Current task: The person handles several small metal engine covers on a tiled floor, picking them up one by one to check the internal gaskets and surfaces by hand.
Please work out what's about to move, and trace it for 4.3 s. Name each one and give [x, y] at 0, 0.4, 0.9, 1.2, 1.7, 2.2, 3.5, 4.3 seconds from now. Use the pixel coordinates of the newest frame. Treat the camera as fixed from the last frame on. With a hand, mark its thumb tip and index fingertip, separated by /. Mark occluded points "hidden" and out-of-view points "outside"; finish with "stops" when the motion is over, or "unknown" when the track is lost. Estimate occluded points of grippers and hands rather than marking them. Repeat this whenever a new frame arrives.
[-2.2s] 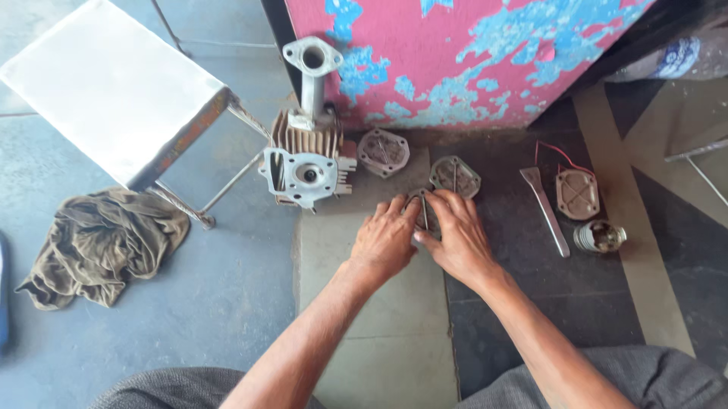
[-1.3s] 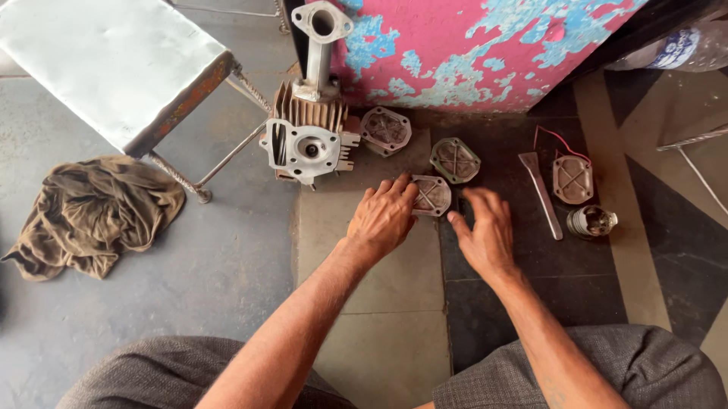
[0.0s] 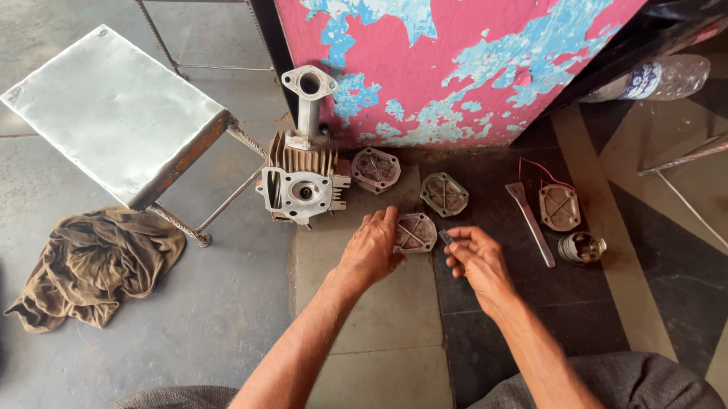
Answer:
left hand: [400, 261]/[392, 223] [400, 264]/[396, 224] [401, 265]/[396, 226] [422, 266]/[389, 211] [423, 264]/[390, 226] [417, 265]/[393, 224] [413, 263]/[391, 215] [412, 261]/[391, 216]
right hand: [453, 248]/[449, 235] [444, 245]/[442, 231] [440, 247]/[442, 235] [444, 243]/[446, 230] [437, 253]/[436, 240] [439, 249]/[435, 235] [435, 244]/[431, 232] [432, 240]/[429, 227]

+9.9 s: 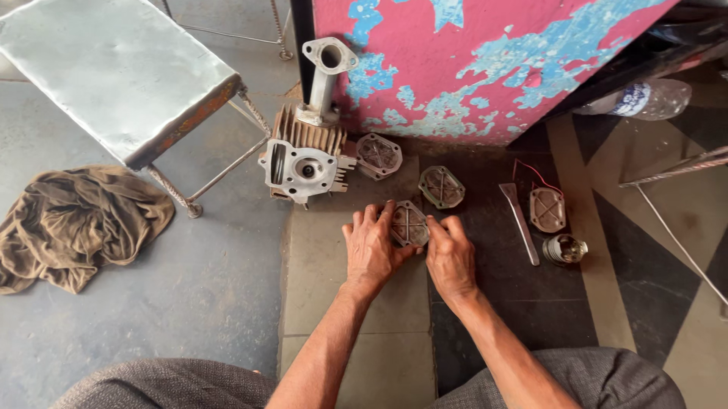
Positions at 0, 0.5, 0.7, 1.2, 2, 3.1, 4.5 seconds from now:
left hand: [416, 251]/[390, 200] [412, 252]/[389, 199] [414, 253]/[388, 199] [415, 254]/[389, 199] [412, 254]/[391, 200] [410, 253]/[394, 199] [401, 264]/[378, 195]
right hand: [433, 232]/[429, 218] [432, 232]/[429, 217] [433, 231]/[427, 213] [434, 229]/[428, 214] [433, 236]/[427, 218] [431, 228]/[421, 209] [478, 251]/[475, 241]

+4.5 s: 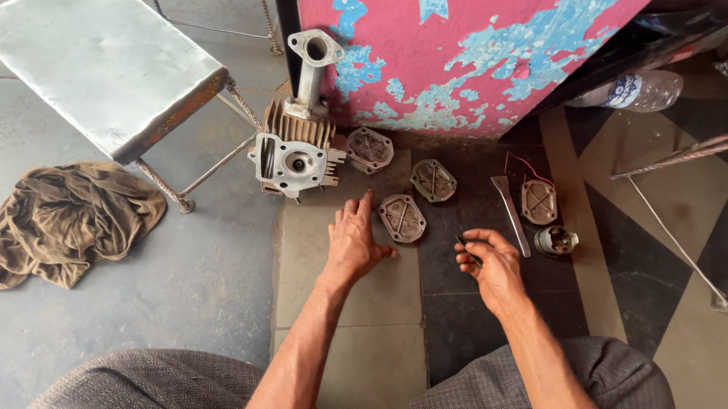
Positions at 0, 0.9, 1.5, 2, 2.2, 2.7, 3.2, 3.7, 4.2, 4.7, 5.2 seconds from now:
small thin metal blade: [461, 241] [441, 213] [433, 217] [431, 224] [433, 225] [458, 229] [441, 232] [442, 236] [427, 228] [419, 225] hidden
left hand: [392, 258]/[370, 190] [406, 252]/[378, 196] [403, 249]/[380, 196] [402, 250]/[380, 195] [401, 249]/[380, 195] [401, 252]/[372, 200] [412, 251]/[374, 191] [410, 253]/[380, 193] [414, 251]/[379, 195] [410, 251]/[379, 195] [409, 247]/[379, 195]
right hand: [468, 245]/[466, 235] [433, 220]/[449, 190] [417, 228]/[430, 212] [415, 233]/[429, 218] [416, 234]/[432, 219] [447, 228]/[454, 227] [449, 233]/[449, 227] [442, 240]/[439, 232] [426, 234]/[426, 222] [421, 230]/[421, 217] [420, 224]/[419, 211]

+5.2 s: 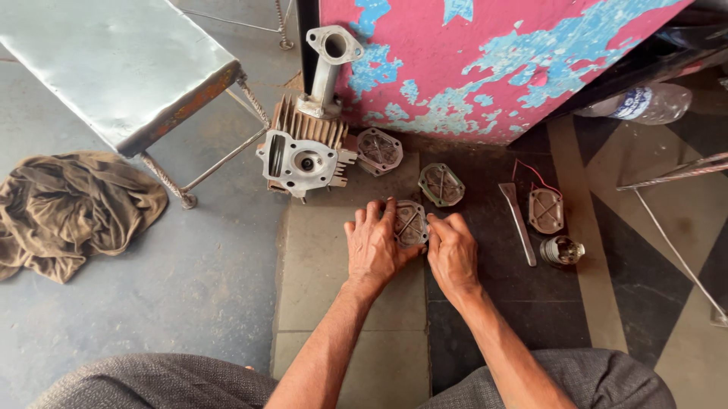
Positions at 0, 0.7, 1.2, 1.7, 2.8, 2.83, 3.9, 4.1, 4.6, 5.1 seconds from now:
small thin metal blade: hidden hidden [447, 221] [446, 236] [431, 227] [432, 227] hidden hidden hidden hidden
right hand: [431, 227]/[430, 214] [430, 227]/[428, 213] [451, 225]/[444, 219] [465, 228]/[440, 219] [431, 233]/[432, 221] [432, 233]/[434, 221] [434, 232]/[432, 216] [432, 220]/[428, 204] stops

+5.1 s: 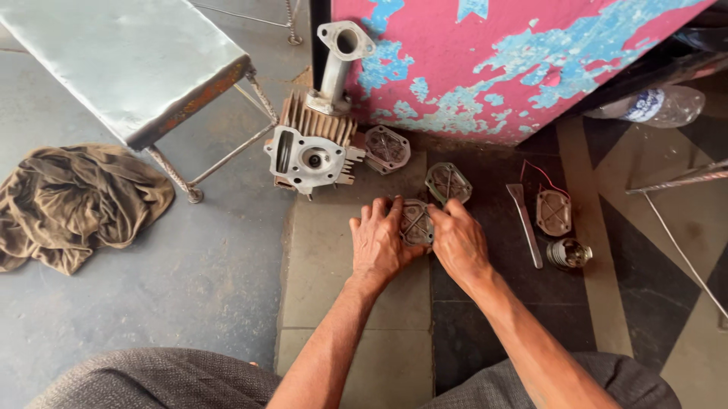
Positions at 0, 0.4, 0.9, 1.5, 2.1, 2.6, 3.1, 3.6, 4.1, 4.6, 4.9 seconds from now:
small thin metal blade: hidden hidden hidden hidden hidden [429, 198] [447, 207] [434, 230] [426, 234] stops
right hand: [441, 220]/[431, 206] [436, 220]/[431, 207] [431, 217]/[428, 204] [436, 220]/[427, 204] [435, 219]/[427, 203] [434, 218]/[425, 201] [448, 215]/[452, 199] [435, 233]/[437, 221] [432, 233]/[429, 222] [429, 229]/[428, 215] [434, 230]/[429, 216]

